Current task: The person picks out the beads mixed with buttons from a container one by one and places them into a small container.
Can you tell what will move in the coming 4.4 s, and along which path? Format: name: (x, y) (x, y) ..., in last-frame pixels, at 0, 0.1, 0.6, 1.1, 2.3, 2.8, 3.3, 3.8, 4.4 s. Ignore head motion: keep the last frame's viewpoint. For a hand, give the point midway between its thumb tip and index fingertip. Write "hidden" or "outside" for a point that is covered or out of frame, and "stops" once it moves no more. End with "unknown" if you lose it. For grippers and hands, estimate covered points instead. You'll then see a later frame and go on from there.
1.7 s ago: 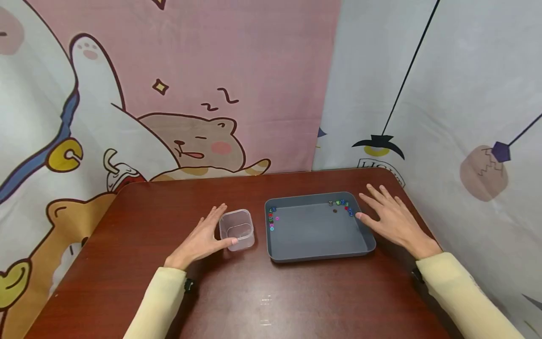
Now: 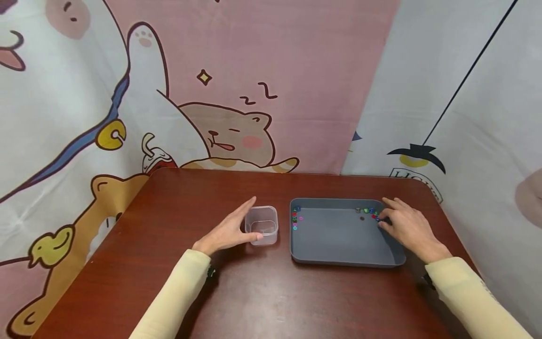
blue bead: (378, 219) (380, 219) hidden hidden (268, 218) (270, 226) stops
right hand: (386, 224) (388, 222) (370, 204) (318, 200) (273, 218) (294, 202) (308, 203) (306, 213) (305, 214)

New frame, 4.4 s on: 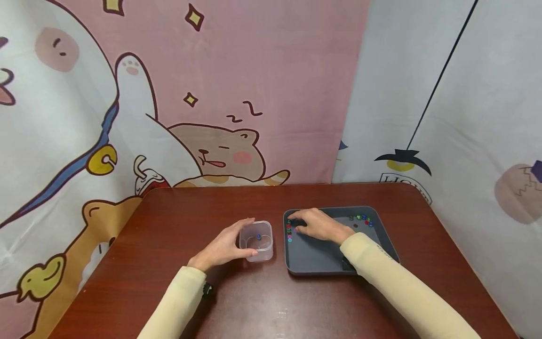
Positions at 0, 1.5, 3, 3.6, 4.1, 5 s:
blue patterned bead: (294, 221) (296, 221) (264, 228) (264, 233) (264, 238) (264, 238)
right hand: (298, 224) (301, 222) (270, 231) (270, 235) (278, 225) (300, 224)

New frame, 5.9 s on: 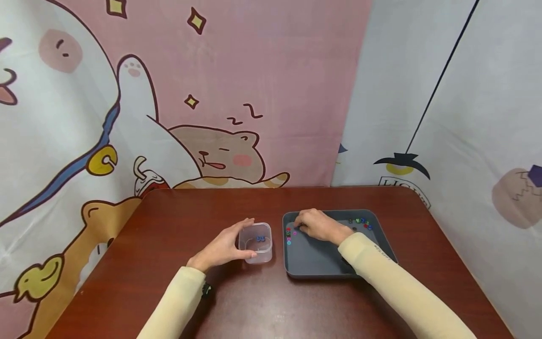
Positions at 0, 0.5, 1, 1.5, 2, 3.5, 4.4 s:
dark green bead: (296, 226) (294, 219) (286, 213) (269, 219) (259, 229) (255, 239) (255, 239)
right hand: (303, 228) (301, 222) (293, 215) (275, 220) (265, 233) (306, 208) (366, 213)

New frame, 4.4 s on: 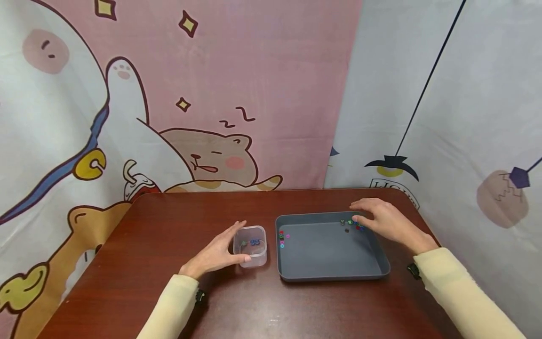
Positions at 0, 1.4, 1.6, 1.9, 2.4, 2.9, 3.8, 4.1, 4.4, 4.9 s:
blue bead: hidden hidden hidden (357, 228) (357, 222) (356, 212) (331, 201) (321, 200) (304, 202) (278, 210)
right hand: (358, 215) (366, 231) (366, 231) (365, 230) (364, 221) (363, 214) (339, 203) (327, 202) (310, 204) (285, 211)

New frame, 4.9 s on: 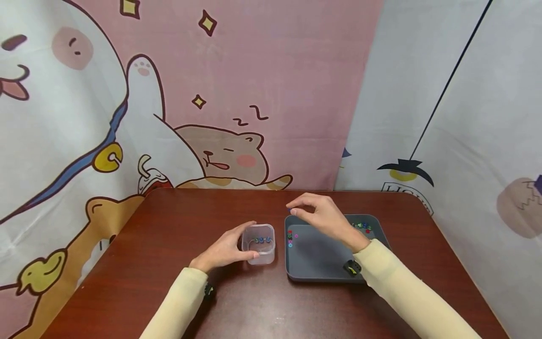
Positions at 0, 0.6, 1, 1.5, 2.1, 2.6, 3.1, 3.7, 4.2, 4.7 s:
blue bead: (289, 209) (270, 225) (264, 233) (265, 238) (262, 246) stops
right hand: (295, 210) (276, 226) (270, 235) (270, 241) (285, 229) (313, 213) (343, 206) (357, 213) (362, 223) (361, 228)

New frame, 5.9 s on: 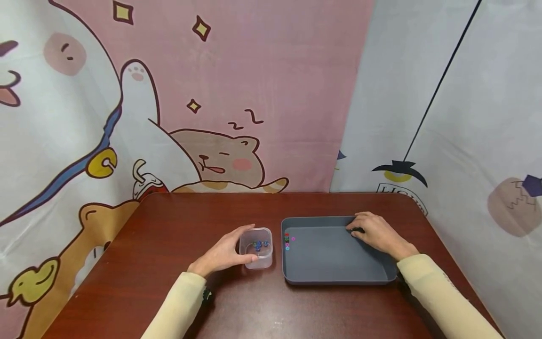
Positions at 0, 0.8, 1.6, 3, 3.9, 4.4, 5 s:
olive gold bead: (349, 231) (354, 227) (360, 214) (315, 207) (263, 230) (263, 244) (261, 253)
right hand: (357, 233) (362, 228) (367, 215) (321, 210) (268, 234) (267, 247) (289, 221)

